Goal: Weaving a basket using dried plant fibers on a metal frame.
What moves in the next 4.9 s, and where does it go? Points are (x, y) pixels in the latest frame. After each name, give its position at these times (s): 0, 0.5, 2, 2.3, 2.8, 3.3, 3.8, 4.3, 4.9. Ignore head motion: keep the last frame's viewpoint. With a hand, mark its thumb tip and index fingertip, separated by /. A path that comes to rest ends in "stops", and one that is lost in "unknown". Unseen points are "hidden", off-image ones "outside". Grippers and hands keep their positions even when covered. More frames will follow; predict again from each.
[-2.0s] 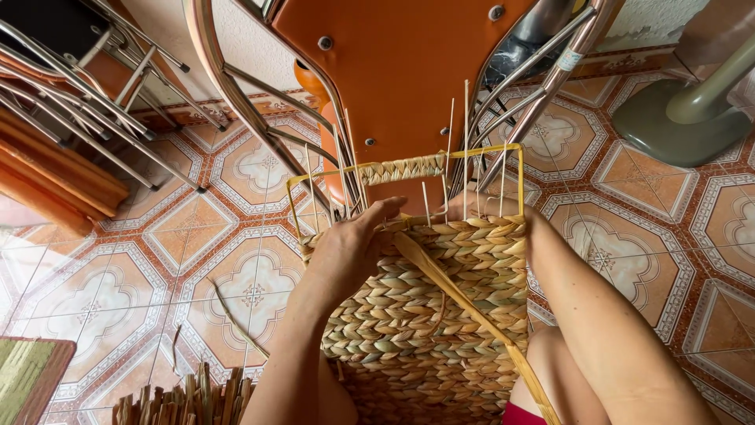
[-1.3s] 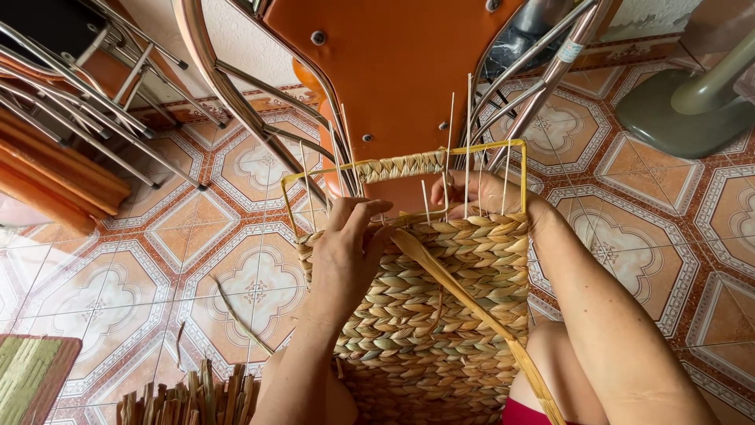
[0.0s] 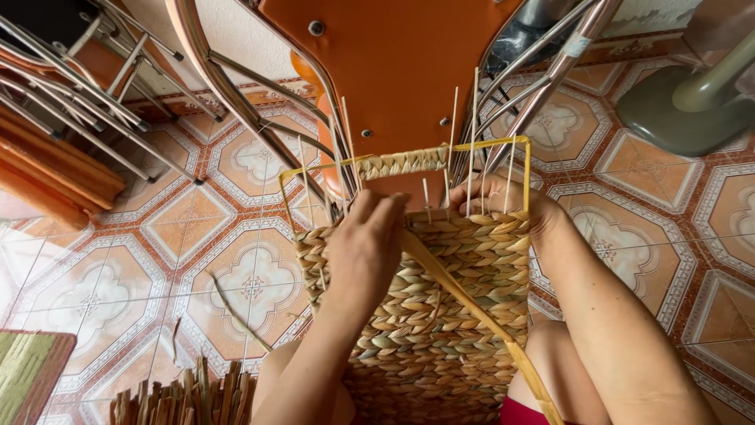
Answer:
woven basket panel on yellow metal frame: (422, 297) (423, 297) (380, 304) (402, 302) (408, 304) (419, 301) stops
long golden dried fiber strand: (486, 321) (486, 321) (486, 321) (486, 321) (433, 257) (432, 209) (490, 200) (519, 224) (475, 219)
shorter tan dried fiber strand: (432, 215) hidden (532, 280) (518, 232) stops
left hand: (399, 209)/(401, 197) (432, 230)/(444, 217) (454, 258)/(462, 223) (362, 214)/(365, 204) (393, 244)/(405, 224) (418, 220)/(413, 214) (407, 217)/(406, 214) (425, 217)/(423, 214) (426, 209)/(430, 204)
right hand: (462, 215)/(449, 210) (466, 209)/(450, 201) (445, 235)/(435, 218) (507, 223)/(482, 232) (433, 261)/(442, 257) (449, 226)/(443, 214) (429, 211)/(427, 190) (426, 234)/(431, 230) (478, 231)/(502, 227)

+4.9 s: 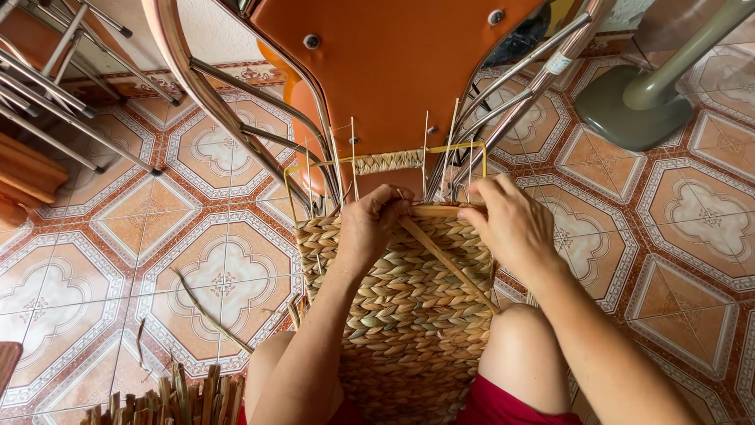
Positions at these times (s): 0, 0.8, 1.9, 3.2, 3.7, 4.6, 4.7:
long golden dried fiber strand: (454, 211) hidden (471, 245) (505, 181) (469, 205) (471, 252) (471, 252)
shorter tan dried fiber strand: (453, 267) (508, 171) (471, 206) (535, 220) stops
left hand: (406, 202)/(410, 197) (414, 207)/(408, 209) (424, 202)/(422, 203) (422, 203)/(422, 197) (434, 211)/(441, 200) (430, 225)/(438, 213) (427, 222)/(431, 210)
right hand: (457, 222)/(480, 219) (438, 206)/(438, 200) (470, 218)/(495, 200) (485, 187)/(480, 187) (482, 202)/(476, 186) (440, 204)/(434, 204) (449, 212)/(435, 212)

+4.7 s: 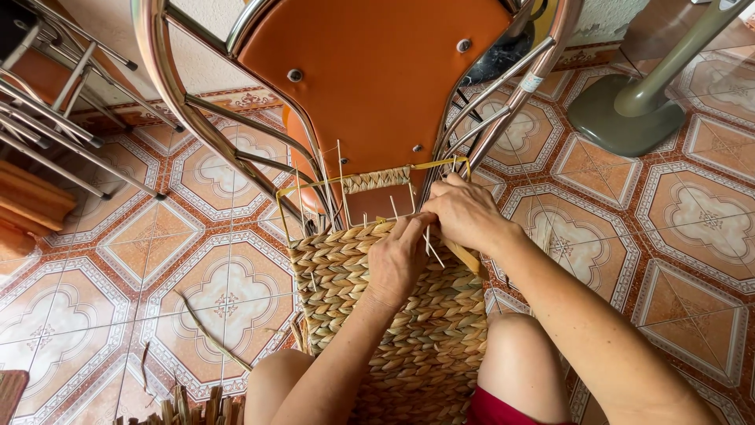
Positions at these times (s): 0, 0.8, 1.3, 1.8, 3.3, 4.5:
long golden dried fiber strand: (466, 259) (469, 215) (493, 219) (501, 140) (478, 210) (493, 172)
left hand: (421, 231)/(425, 219) (406, 210)/(405, 197) (421, 206)/(416, 203) (433, 209)/(424, 213) (432, 217)/(427, 206) (444, 198)/(438, 202)
right hand: (444, 220)/(429, 220) (481, 218)/(483, 222) (507, 227)/(515, 217) (480, 209)/(480, 196) (493, 219)/(500, 217) (484, 199)/(478, 197)

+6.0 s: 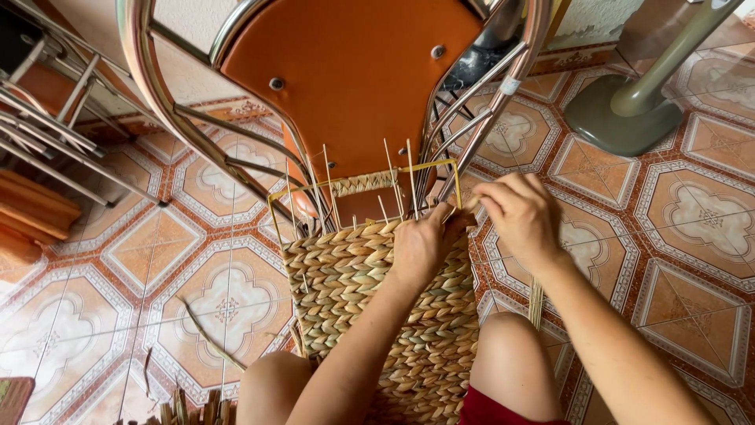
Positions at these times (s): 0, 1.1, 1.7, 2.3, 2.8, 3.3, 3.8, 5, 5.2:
woven basket panel on yellow metal frame: (387, 297) (388, 296) (383, 316) (376, 354) (381, 363) (379, 362) (379, 348) (384, 329) (380, 332)
long golden dried fiber strand: (470, 209) (491, 198) (544, 197) (574, 221) (594, 234) (608, 241) (590, 217) (587, 209) (583, 213)
left hand: (465, 219)/(451, 215) (389, 248)/(390, 235) (269, 266)/(291, 272) (245, 301)/(263, 294) (243, 316)/(261, 304) (245, 308)/(264, 302) (252, 300)/(267, 287) (278, 284)/(288, 281) (269, 299)/(263, 287)
right hand: (479, 202)/(483, 198) (506, 182)/(499, 181) (461, 218)/(457, 211) (470, 232)/(465, 229) (478, 236)/(472, 231) (493, 237)/(484, 233) (490, 224)/(481, 226) (499, 226)/(495, 219) (505, 221)/(504, 215)

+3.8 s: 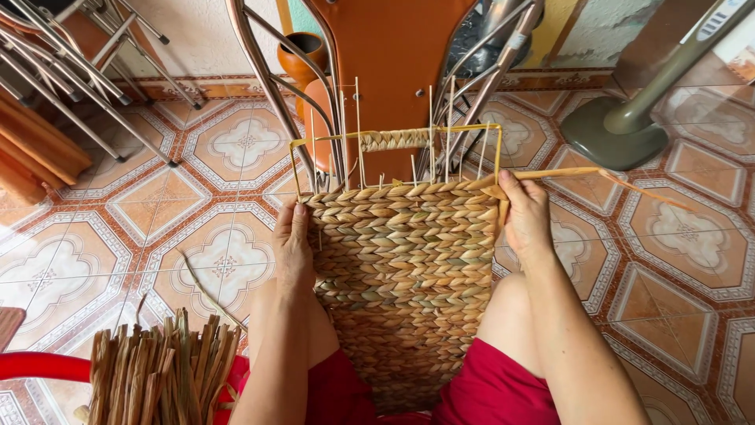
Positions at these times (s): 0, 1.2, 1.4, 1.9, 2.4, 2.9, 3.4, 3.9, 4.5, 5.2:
woven basket panel on yellow metal frame: (401, 267) (406, 254) (406, 246) (407, 248) (404, 245) (411, 239) (409, 244) (409, 238) (405, 248) (403, 243)
long golden dried fiber strand: (590, 170) (583, 156) (580, 153) (569, 153) (575, 167) (581, 156) (505, 165) (441, 174) (446, 219) (435, 194)
shorter tan dried fiber strand: (503, 213) (503, 213) (503, 213) (503, 213) (503, 213) (503, 213) (515, 223) (528, 234) (406, 162) (440, 147)
left hand: (299, 207)/(312, 200) (321, 200)/(326, 204) (317, 204)/(312, 194) (370, 185)/(366, 182) (375, 202)/(376, 183) (403, 192)/(399, 180) (494, 188)/(493, 173) (484, 168)/(485, 163) (484, 165)/(473, 156) (458, 207)/(459, 189)
right hand: (506, 175)/(498, 179) (514, 178)/(510, 173) (522, 168)/(521, 165) (493, 167)/(492, 160) (482, 180)/(481, 176) (512, 169)/(507, 165) (518, 176)/(513, 169) (508, 178)/(508, 172) (496, 165)/(487, 161) (497, 188)/(499, 164)

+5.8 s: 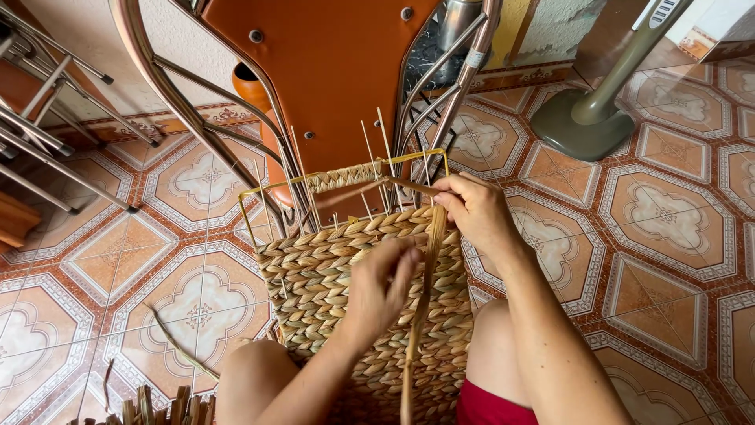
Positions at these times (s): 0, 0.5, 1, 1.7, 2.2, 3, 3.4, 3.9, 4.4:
long golden dried fiber strand: (420, 312) (420, 312) (420, 312) (388, 256) (357, 289) (406, 292) stops
shorter tan dried fiber strand: (387, 181) (431, 199) (410, 216) (399, 213) (399, 213) (399, 213) (399, 213) (399, 213) hidden
left hand: (414, 256)/(425, 254) (444, 217)/(442, 204) (401, 227)/(388, 217) (360, 280)/(369, 297) (273, 367)/(286, 382) (17, 400)/outside unknown
right hand: (439, 198)/(435, 192) (448, 197)/(440, 189) (443, 198)/(443, 195) (456, 191)/(449, 184) (451, 198)/(446, 179) (438, 196)/(433, 191) (434, 196)/(430, 193) (437, 194)/(437, 191) (457, 209)/(459, 205)

